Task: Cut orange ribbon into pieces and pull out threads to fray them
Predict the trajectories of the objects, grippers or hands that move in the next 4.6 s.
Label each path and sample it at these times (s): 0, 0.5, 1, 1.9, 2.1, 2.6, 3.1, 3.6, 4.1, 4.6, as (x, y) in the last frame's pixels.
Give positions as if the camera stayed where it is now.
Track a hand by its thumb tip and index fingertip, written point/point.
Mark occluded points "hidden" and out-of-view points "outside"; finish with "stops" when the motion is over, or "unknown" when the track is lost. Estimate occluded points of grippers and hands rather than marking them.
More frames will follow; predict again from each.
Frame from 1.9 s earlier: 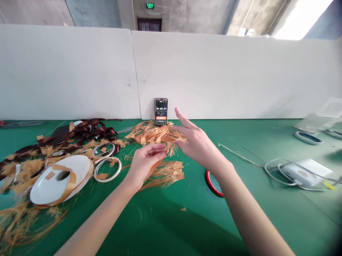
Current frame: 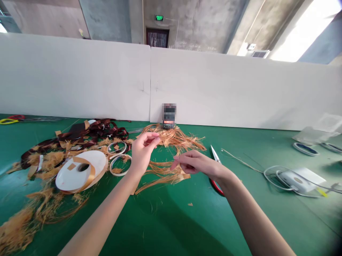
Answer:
orange ribbon piece: (154, 146) (158, 161) (157, 160) (163, 160) (161, 162) stops
left hand: (161, 138)/(160, 137) (162, 154)/(163, 154) (159, 155)/(158, 154) (165, 158)/(164, 156) (166, 157)/(165, 153) (163, 156)/(159, 149) stops
right hand: (175, 158)/(174, 170) (175, 154)/(173, 154) (194, 141)/(178, 148) (184, 145)/(186, 160) (197, 140)/(195, 152) (193, 143)/(180, 161) (170, 158)/(173, 158) (198, 140)/(192, 152) (188, 149)/(182, 137) (193, 141)/(191, 159)

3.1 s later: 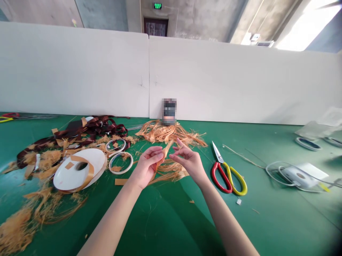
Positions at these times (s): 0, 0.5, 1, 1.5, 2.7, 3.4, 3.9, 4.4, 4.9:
orange ribbon piece: (161, 158) (159, 157) (159, 160) (160, 159) (165, 159) (163, 156) (168, 144) (173, 142) (174, 142)
left hand: (164, 155)/(160, 149) (162, 153)/(158, 147) (164, 154)/(161, 149) (163, 153)/(159, 148) (168, 157)/(165, 151) (170, 153)/(166, 147) (177, 145)/(174, 141) (177, 142)/(173, 138) (180, 144)/(178, 139)
right hand: (171, 156)/(173, 156) (200, 136)/(194, 149) (190, 146)/(184, 134) (195, 138)/(193, 157) (197, 137)/(195, 157) (190, 141)/(181, 130) (193, 123)/(194, 137) (192, 142)/(193, 164) (190, 135)/(186, 129)

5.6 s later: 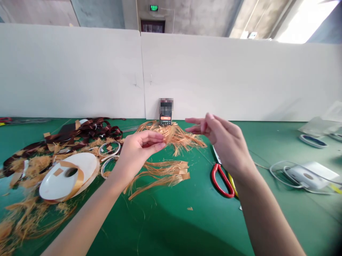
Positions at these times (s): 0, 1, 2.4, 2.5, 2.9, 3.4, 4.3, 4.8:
orange ribbon piece: (158, 144) (156, 147) (165, 145) (165, 146) (164, 147) (157, 158) (163, 163) (163, 160)
left hand: (168, 144)/(164, 138) (163, 148)/(162, 143) (171, 146)/(168, 141) (170, 145)/(168, 141) (172, 145)/(169, 141) (172, 147)/(171, 141) (180, 147)/(181, 145) (178, 147)/(176, 143)
right hand: (207, 114)/(203, 131) (176, 145)/(173, 128) (227, 102)/(217, 133) (223, 103)/(205, 128) (212, 116)/(185, 135) (190, 129)/(193, 135) (179, 138)/(206, 141) (199, 116)/(213, 134)

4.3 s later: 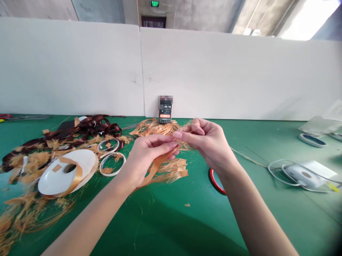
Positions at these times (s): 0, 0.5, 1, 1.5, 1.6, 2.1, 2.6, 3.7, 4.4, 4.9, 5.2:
orange ribbon piece: (160, 159) (160, 156) (154, 153) (159, 147) (159, 148) (156, 147) (153, 146) (156, 144) (156, 142) (161, 133) (160, 136)
left hand: (177, 143)/(178, 141) (175, 143)/(174, 139) (168, 140)/(166, 134) (169, 145)/(163, 143) (168, 147)/(169, 144) (162, 147)/(167, 144) (155, 144)/(166, 140) (162, 148)/(167, 134) (164, 146)/(170, 130) (170, 135)/(177, 116) (171, 140)/(176, 121)
right hand: (176, 133)/(203, 137) (197, 111)/(211, 130) (210, 114)/(194, 152) (214, 116)/(216, 125) (199, 127)/(203, 124) (204, 111)/(202, 132) (190, 124)/(177, 151) (205, 107)/(181, 136) (186, 129)/(181, 125) (229, 97)/(219, 130) (222, 112)/(202, 98)

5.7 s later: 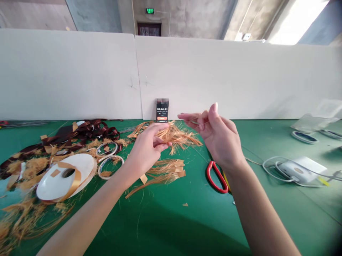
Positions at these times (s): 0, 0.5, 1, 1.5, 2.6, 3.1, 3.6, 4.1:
orange ribbon piece: (158, 139) (150, 133) (151, 134) (151, 136) (151, 136) (156, 140) (156, 140) (150, 139)
left hand: (166, 144)/(172, 127) (156, 133)/(155, 115) (157, 136)/(157, 118) (156, 138)/(158, 122) (153, 139)/(155, 123) (155, 147)/(162, 132) (155, 147)/(163, 134) (147, 144)/(156, 129)
right hand: (216, 102)/(204, 131) (177, 148)/(195, 148) (223, 99)/(186, 114) (209, 114)/(189, 116) (179, 160)/(190, 168) (188, 132)/(179, 111) (218, 100)/(203, 124) (192, 134)/(193, 159)

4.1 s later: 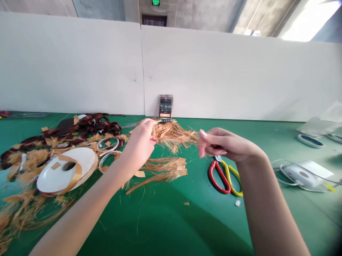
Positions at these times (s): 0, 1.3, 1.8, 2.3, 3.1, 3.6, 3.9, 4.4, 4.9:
orange ribbon piece: (154, 135) (156, 142) (164, 158) (166, 159) (170, 157) (166, 149) (166, 149) (161, 151) (154, 155)
left hand: (150, 140)/(160, 125) (145, 145)/(160, 142) (156, 158)/(166, 163) (158, 160)/(162, 169) (159, 158)/(162, 165) (152, 150)/(161, 157) (155, 149)/(161, 158) (153, 149)/(166, 152) (149, 145)/(161, 146)
right hand: (200, 132)/(200, 158) (193, 129)/(189, 162) (192, 138)/(188, 105) (225, 99)/(194, 135) (179, 140)/(181, 143) (185, 131)/(185, 156) (205, 118)/(176, 126) (185, 124)/(184, 132) (198, 114)/(175, 155)

